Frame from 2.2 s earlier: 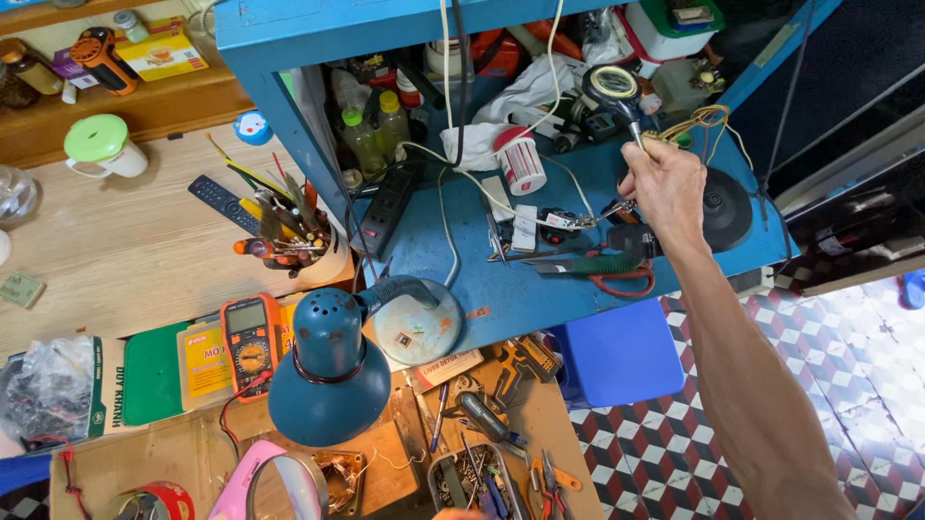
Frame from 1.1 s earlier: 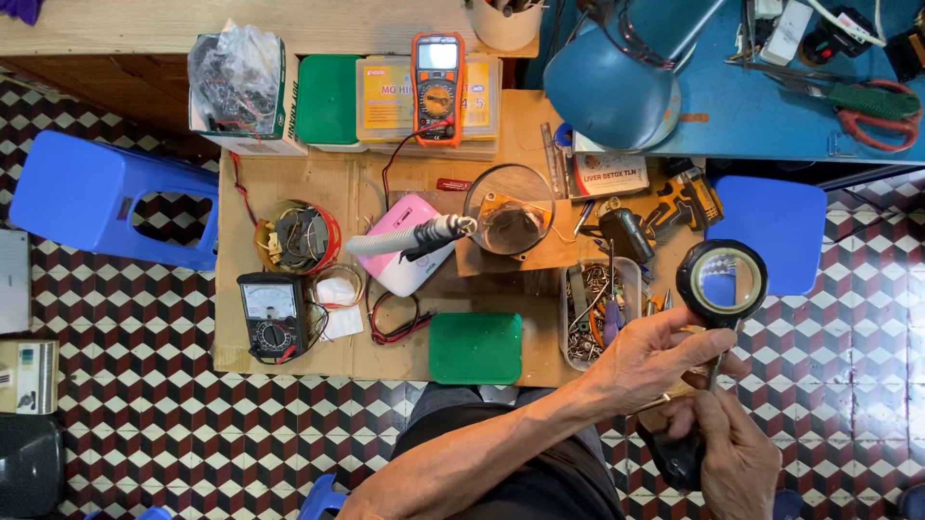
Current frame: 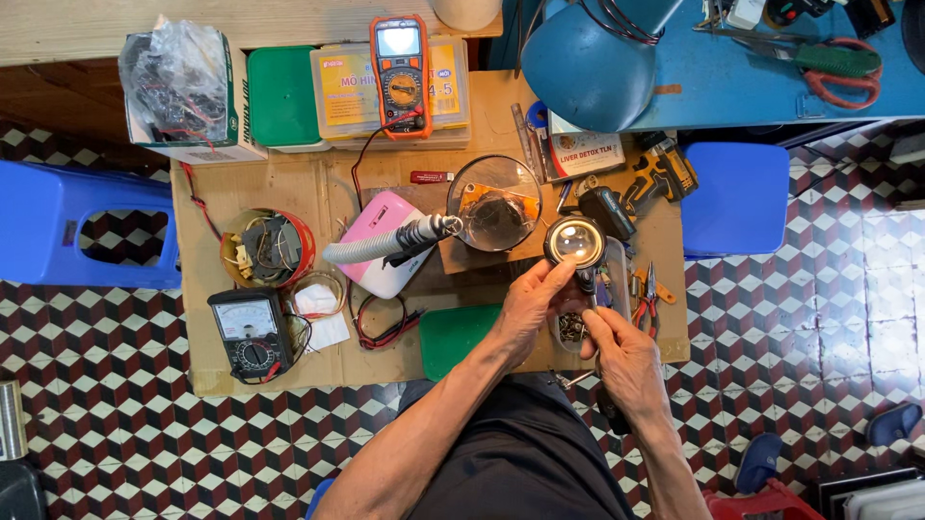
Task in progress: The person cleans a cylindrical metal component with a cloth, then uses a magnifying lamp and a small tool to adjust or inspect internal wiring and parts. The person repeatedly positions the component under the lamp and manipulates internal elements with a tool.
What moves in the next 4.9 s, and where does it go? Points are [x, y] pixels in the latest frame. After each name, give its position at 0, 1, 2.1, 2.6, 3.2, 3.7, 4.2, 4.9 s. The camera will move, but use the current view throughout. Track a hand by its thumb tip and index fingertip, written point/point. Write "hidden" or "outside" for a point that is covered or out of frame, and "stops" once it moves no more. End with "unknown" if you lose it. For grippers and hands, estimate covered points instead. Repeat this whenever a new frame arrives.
small black magnifier with clip stand: [575, 253] [611, 246] [598, 239] [585, 219] [599, 208] [581, 208] [548, 218] [531, 235]
left hand: [566, 264]/[582, 269] [511, 288]/[515, 276] [532, 261]/[473, 211] [539, 254]/[480, 198] [536, 250]/[494, 206] [539, 251]/[481, 195] stops
right hand: [590, 316]/[574, 323] [625, 314]/[615, 294] [604, 290]/[582, 305] [592, 265]/[571, 287] [600, 255]/[577, 268] [587, 257]/[564, 259] [564, 264]/[547, 286] [549, 280]/[542, 265]

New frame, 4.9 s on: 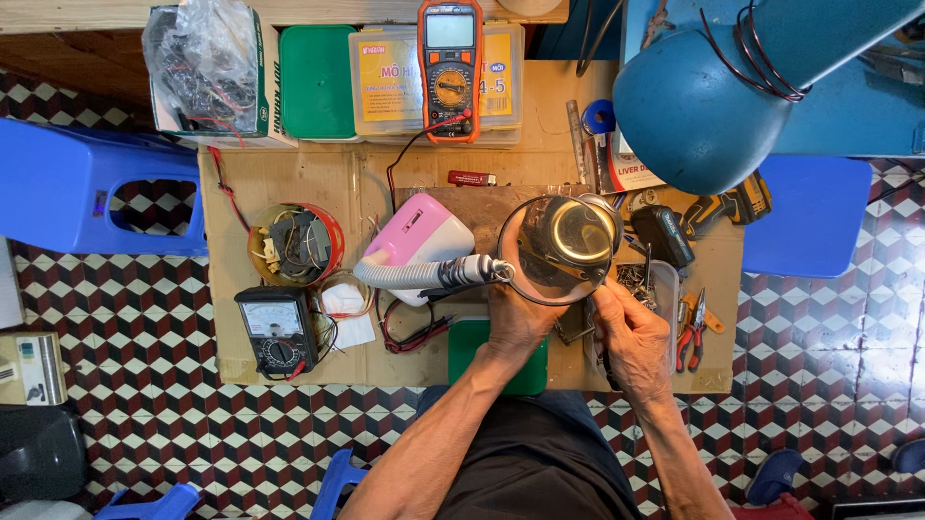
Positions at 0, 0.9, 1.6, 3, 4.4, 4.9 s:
small black magnifier with clip stand: [584, 240] [601, 225] [650, 224] [590, 250] [816, 240] [815, 241]
cylindrical motor stator with copper windings: [558, 248] [572, 241] [556, 232] [570, 235] [546, 243] [553, 224]
left hand: [602, 281]/[539, 208] [608, 260]/[553, 204] [597, 272]/[538, 209] [579, 269]/[535, 228] [581, 279]/[534, 215] [563, 301]/[510, 239]
right hand: [600, 296]/[591, 274] [613, 283]/[605, 259] [649, 293]/[623, 316] [595, 332]/[587, 302] [785, 256]/[775, 257] [767, 265]/[766, 264]

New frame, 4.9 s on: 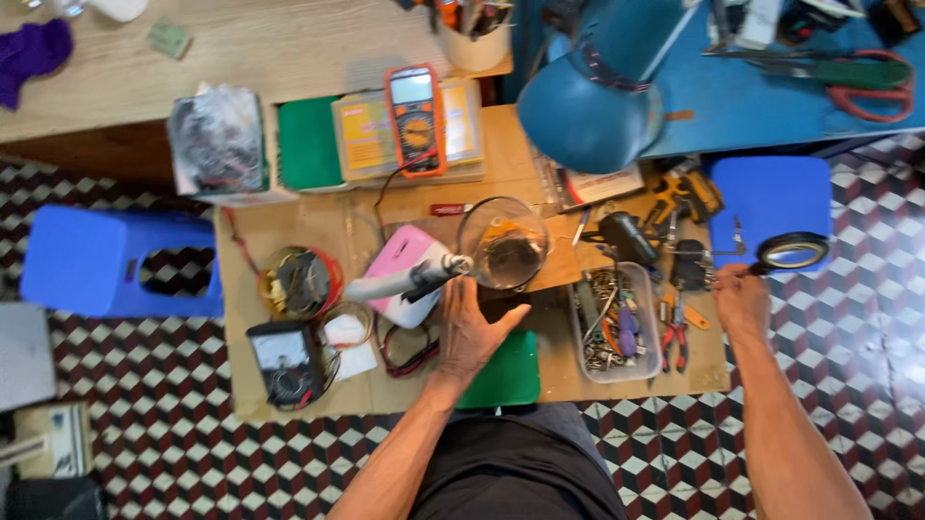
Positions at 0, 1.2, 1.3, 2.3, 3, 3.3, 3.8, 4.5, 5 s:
small black magnifier with clip stand: [786, 254] [804, 240] stops
gooseneck magnifying lamp with pink base: [431, 274] [431, 274] [431, 274] [402, 287] stops
white tissue cloth: [350, 344] [345, 339] [342, 341] [538, 242] [497, 249] [513, 261] [529, 220] [519, 216] [545, 260]
left hand: [524, 308]/[471, 258] [367, 359]/[360, 359] [362, 359]/[357, 361] [531, 301]/[478, 194] [535, 301]/[483, 194] [535, 298]/[482, 190] [535, 304]/[486, 194] [534, 304]/[485, 195] [528, 311]/[475, 194]
right hand: [726, 272]/[726, 271] [510, 384]/[512, 356] [506, 381]/[508, 356] [565, 252]/[550, 218] [515, 242]/[490, 233] [530, 272]/[509, 258] [552, 214]/[530, 202] [527, 222]/[517, 202] [559, 266]/[545, 253]

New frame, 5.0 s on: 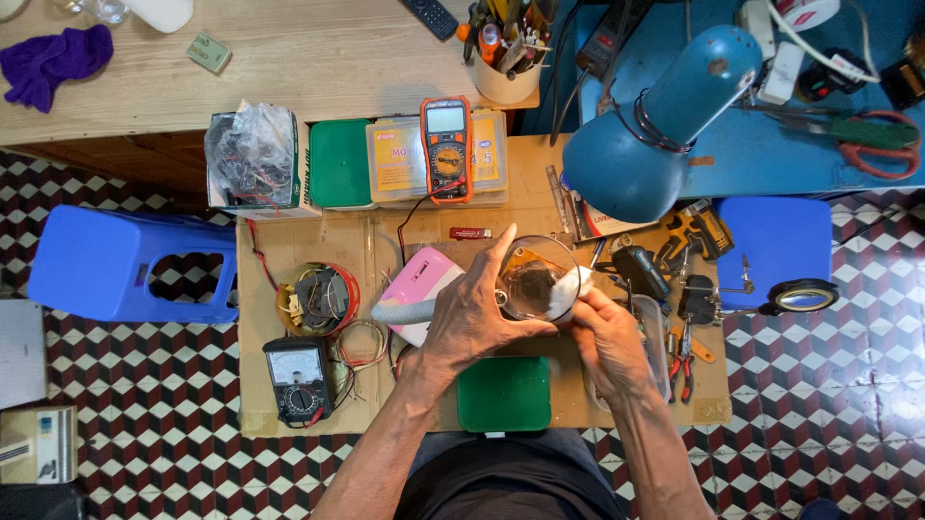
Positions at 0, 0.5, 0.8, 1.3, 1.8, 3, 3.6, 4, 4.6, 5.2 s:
small black magnifier with clip stand: [796, 298] [796, 298] [796, 298] [796, 298] [796, 298] [796, 298] [796, 298] [796, 298] [866, 319] [692, 323]
gooseneck magnifying lamp with pink base: [431, 309] [438, 305] [435, 301] [432, 295] [427, 295] [418, 295] [493, 319] stops
white tissue cloth: [568, 290] [548, 233] [515, 254] [527, 276] [517, 276] [548, 288] [826, 381] [895, 297] outside [768, 359]
left hand: [554, 337]/[510, 227] [547, 324]/[523, 243] [534, 315]/[525, 225] [535, 307]/[524, 219] [521, 298]/[524, 207] [523, 310]/[524, 214] [539, 316]/[520, 223] [827, 353]/[797, 306] outside/[914, 350] [715, 364]/[715, 349]
right hand: [580, 298]/[566, 285] [551, 250]/[554, 237] [527, 282]/[518, 265] [530, 307]/[526, 287] [527, 295]/[533, 294] [552, 295]/[558, 299] [805, 383]/[802, 386] [878, 319]/[890, 313] outside [751, 379]/[749, 361]

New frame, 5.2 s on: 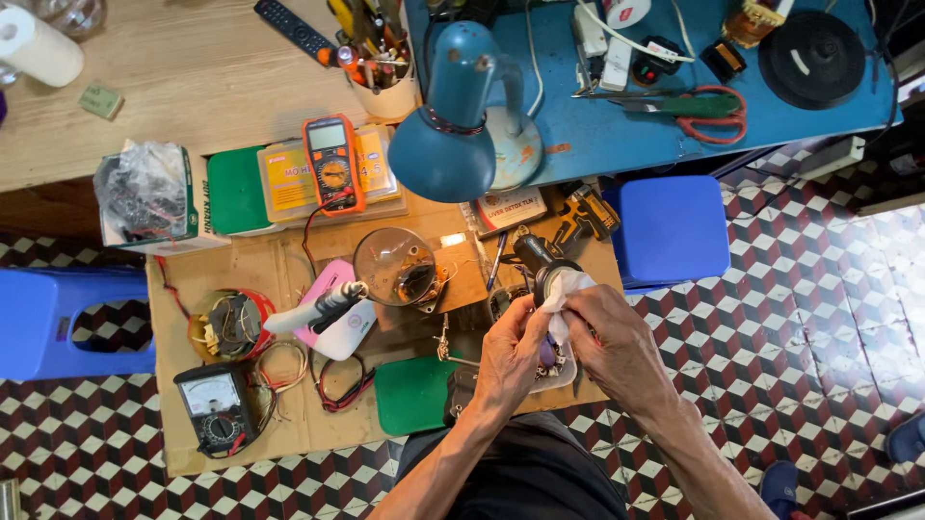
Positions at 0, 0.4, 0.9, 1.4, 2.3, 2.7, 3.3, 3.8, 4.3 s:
small black magnifier with clip stand: [556, 286] [519, 297] [521, 303] [558, 332] [524, 340] [560, 307] [592, 328] [556, 311] [513, 299]
gooseneck magnifying lamp with pink base: [332, 302] [332, 302] [332, 302] [332, 302] [332, 302] [332, 302] [314, 311] [246, 289] [292, 266]
white tissue cloth: [564, 295] [532, 301] [525, 323] [562, 330] [556, 302] [515, 325] stops
left hand: [546, 312]/[554, 301] [508, 320]/[518, 305] [511, 325]/[519, 307] [527, 344]/[530, 304] [514, 361]/[534, 360] [559, 345]/[562, 325] [329, 336]/[292, 299] [266, 302]/[262, 303] [309, 281]/[305, 278]
right hand: [568, 319]/[563, 302] [539, 312]/[542, 302] [537, 325]/[539, 318] [587, 316]/[557, 308] [574, 330]/[574, 312] [567, 387]/[551, 386] [570, 399]/[563, 390] [549, 387]/[541, 380] [518, 371]/[508, 374]

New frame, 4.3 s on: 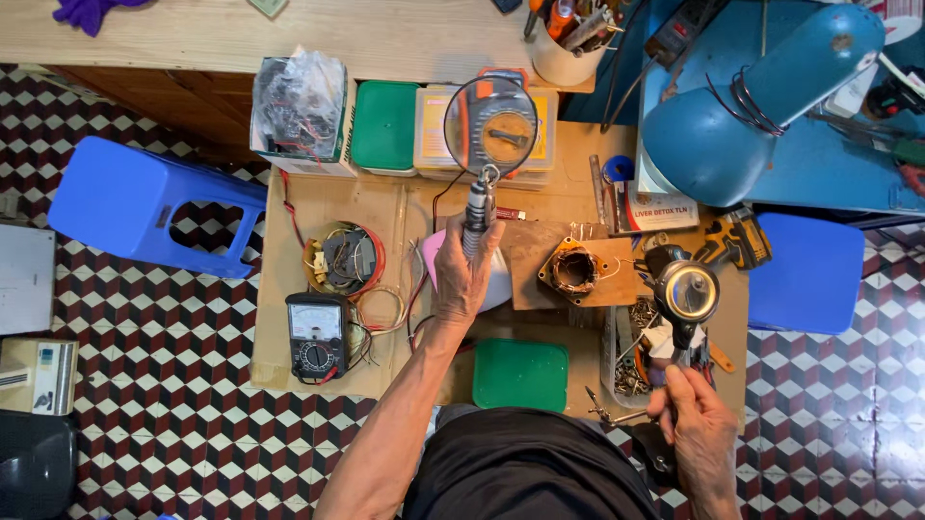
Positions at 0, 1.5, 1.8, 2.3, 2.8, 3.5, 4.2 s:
small black magnifier with clip stand: [688, 299] [700, 292] [697, 289] [683, 286] [664, 293] [679, 293] [686, 295]
left hand: [493, 227]/[477, 221] [581, 277]/[573, 292] [560, 269]/[562, 278] [549, 275]/[558, 282] [563, 286]/[570, 300] [561, 270]/[553, 261] [555, 260]/[555, 261]
right hand: [675, 373]/[654, 371] [685, 360]/[662, 351] [684, 359]/[660, 350] [672, 357]/[651, 349] [654, 362]/[634, 355] [668, 363]/[646, 355] [674, 365]/[650, 357]

